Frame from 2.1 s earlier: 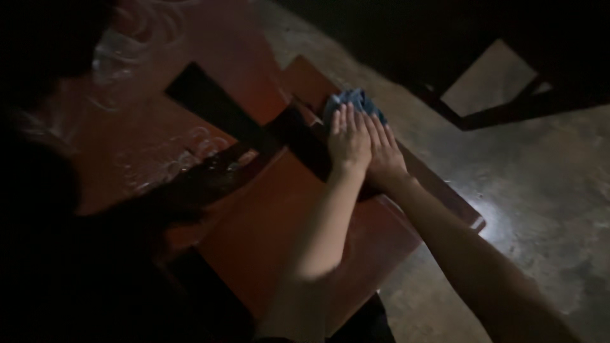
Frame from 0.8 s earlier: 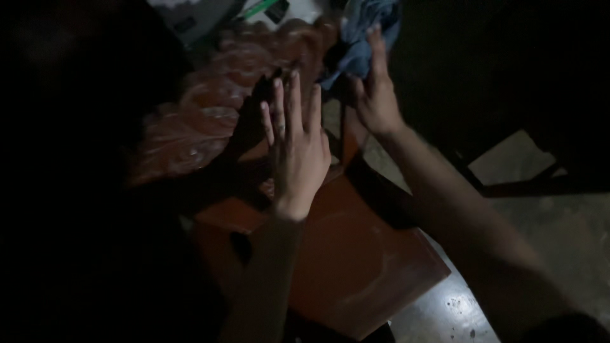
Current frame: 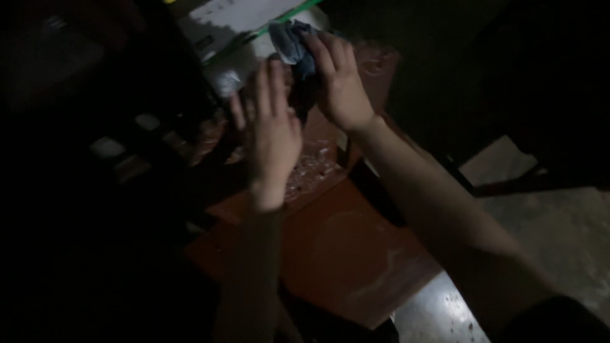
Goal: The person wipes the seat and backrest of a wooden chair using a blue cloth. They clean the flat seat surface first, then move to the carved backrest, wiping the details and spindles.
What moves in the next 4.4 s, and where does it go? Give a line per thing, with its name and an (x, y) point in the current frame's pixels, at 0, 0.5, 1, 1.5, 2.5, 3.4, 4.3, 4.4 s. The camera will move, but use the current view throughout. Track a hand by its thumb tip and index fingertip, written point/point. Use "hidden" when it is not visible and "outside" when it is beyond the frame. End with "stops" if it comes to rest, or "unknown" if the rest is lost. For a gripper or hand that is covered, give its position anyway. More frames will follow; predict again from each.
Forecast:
blue cloth: (296, 48) (398, 91) (601, 273) outside outside outside hidden hidden
left hand: (289, 109)/(272, 65) (329, 128)/(305, 84) (564, 232)/(581, 196) outside outside outside outside outside
right hand: (315, 75)/(308, 39) (405, 116)/(414, 79) outside outside outside outside outside outside

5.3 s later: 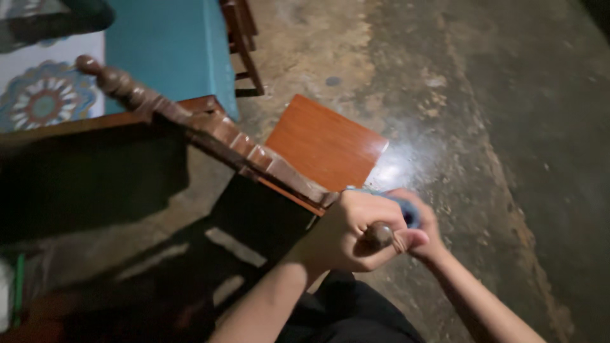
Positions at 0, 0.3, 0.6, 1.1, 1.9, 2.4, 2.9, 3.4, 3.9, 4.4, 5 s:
blue cloth: (398, 208) (383, 149) (311, 164) (295, 132) (260, 110) (267, 130) (188, 94) (223, 106) (272, 126) (280, 139) (213, 83)
carved wooden chair with finials and spindles: (281, 167) (257, 129) (277, 113) (289, 99) (297, 85) (315, 92) (332, 150) (314, 144) (319, 161) (322, 152) (321, 141)
left hand: (417, 236)/(394, 239) (362, 197)/(326, 147) (307, 182)/(282, 159) (275, 163)/(285, 146) (265, 138)/(263, 123) (282, 143)/(246, 122) (247, 141)/(229, 123) (265, 133)/(231, 101) (252, 137)/(221, 110) (247, 135)/(223, 114) (231, 148)/(206, 139)
right hand: (396, 228)/(397, 192) (442, 149)/(391, 121) (345, 202)/(314, 166) (282, 146)/(275, 123) (271, 125)/(259, 100) (263, 136)/(256, 110) (242, 147)/(214, 121) (254, 154)/(227, 137) (271, 169)/(260, 132) (291, 173)/(272, 159) (213, 113)/(195, 64)

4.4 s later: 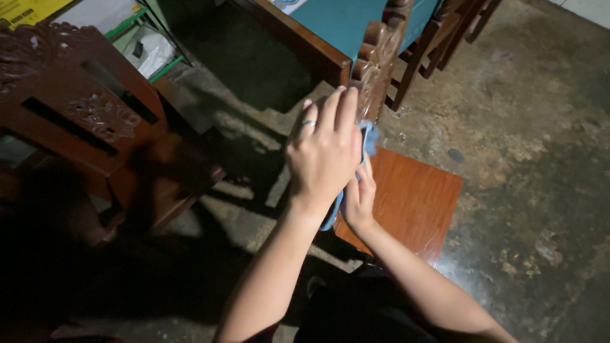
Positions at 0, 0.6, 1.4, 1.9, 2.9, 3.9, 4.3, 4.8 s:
blue cloth: (366, 143) (367, 69) (366, 109) (400, 131) (346, 181) (350, 184) (373, 109) (366, 137)
carved wooden chair with finials and spindles: (379, 176) (387, 169) (388, 151) (399, 197) (376, 197) (365, 193) (385, 194) (389, 181)
left hand: (350, 118)/(351, 92) (333, 115)/(326, 96) (346, 110)/(326, 94) (423, 161)/(380, 154) (335, 129)/(325, 120) (357, 161)/(358, 147) (361, 165)/(364, 141) (336, 151)/(332, 124)
right hand: (348, 170)/(347, 150) (346, 86)/(370, 47) (374, 68)/(372, 57) (430, 83)/(394, 74) (305, 208)/(346, 157) (335, 190)/(362, 161) (393, 120)/(404, 91) (351, 156)/(380, 89)

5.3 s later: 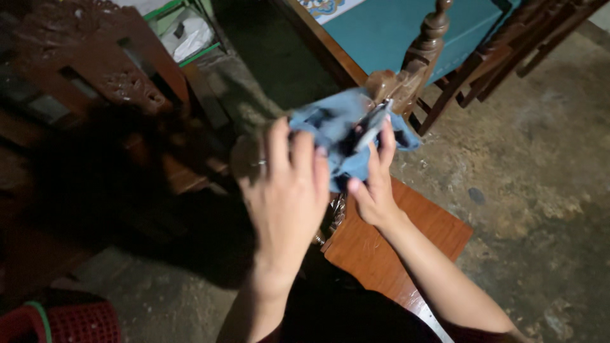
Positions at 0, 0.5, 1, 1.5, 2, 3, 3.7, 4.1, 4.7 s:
blue cloth: (345, 133) (371, 150) (394, 190) (368, 172) (353, 129) (381, 227) (350, 186) (394, 144) (392, 120)
carved wooden chair with finials and spindles: (357, 205) (356, 196) (355, 188) (355, 188) (340, 211) (367, 171) (381, 221) (408, 227) (380, 219)
left hand: (320, 152)/(310, 124) (347, 176)/(351, 158) (370, 174)/(359, 169) (351, 186)/(354, 153) (325, 153)/(327, 121) (389, 201)/(370, 186) (364, 139)/(357, 125) (363, 122)/(361, 90) (364, 125)/(363, 89)
right hand: (351, 181)/(364, 140) (371, 174)/(395, 130) (427, 164)/(404, 146) (380, 160)/(382, 139) (345, 143)/(340, 120) (427, 160)/(418, 157) (356, 190)/(355, 193) (348, 166)/(365, 131) (392, 117)/(405, 90)

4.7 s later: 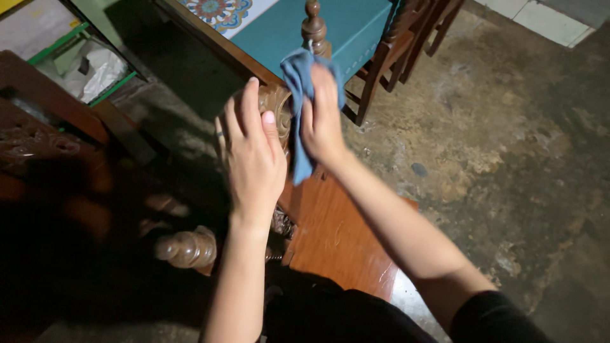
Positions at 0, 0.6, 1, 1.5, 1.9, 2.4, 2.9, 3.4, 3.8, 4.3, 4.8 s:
blue cloth: (305, 100) (331, 67) (318, 54) (339, 14) (308, 19) (349, 33) (320, 49) (355, 90) (311, 60) (314, 61) (316, 149)
carved wooden chair with finials and spindles: (310, 195) (304, 191) (305, 187) (300, 172) (301, 163) (306, 143) (305, 149) (306, 158) (304, 166) (301, 168) (306, 161)
left hand: (268, 113)/(252, 79) (275, 112)/(264, 82) (303, 74)/(297, 47) (301, 37)/(282, 3) (307, 43)/outside (286, 58)/(280, 22) (284, 55)/(272, 47) (277, 57)/(270, 52) (272, 59)/(266, 48) (271, 63)/(269, 57) (268, 61)/(262, 47)
right hand: (304, 97)/(305, 69) (339, 39)/(359, 15) (301, 43)/(302, 27) outside (287, 36)/(289, 23) (356, 33)/(352, 14) (311, 71)/(307, 57) (355, 71)/(363, 62) (317, 71)/(314, 67) (299, 79)/(294, 49) (321, 121)/(327, 109)

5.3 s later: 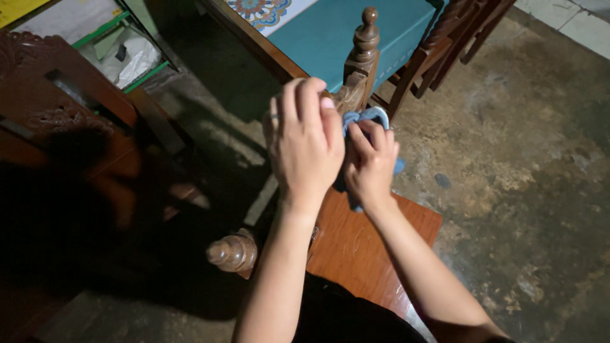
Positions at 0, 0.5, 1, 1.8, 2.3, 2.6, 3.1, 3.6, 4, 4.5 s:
blue cloth: (367, 129) (355, 155) (353, 172) (401, 219) (408, 232) (406, 230) (404, 228) (382, 231) (442, 232) (405, 229)
carved wooden chair with finials and spindles: (332, 200) (330, 198) (330, 206) (347, 208) stops
left hand: (325, 100)/(321, 84) (332, 107)/(327, 87) (335, 108)/(333, 86) (382, 195)/(392, 178) (400, 209)/(388, 203) (400, 211)/(388, 198) (383, 191)/(379, 205) (373, 181)/(364, 192) (419, 225)/(404, 229) (429, 241)/(417, 182)
right hand: (357, 147)/(351, 124) (353, 135)/(345, 113) (343, 144)/(333, 127) (392, 182)/(388, 171) (419, 210)/(405, 188) (428, 203)/(416, 197) (414, 180)/(403, 173) (422, 223)/(420, 214) (465, 186)/(456, 172) (432, 236)/(422, 185)

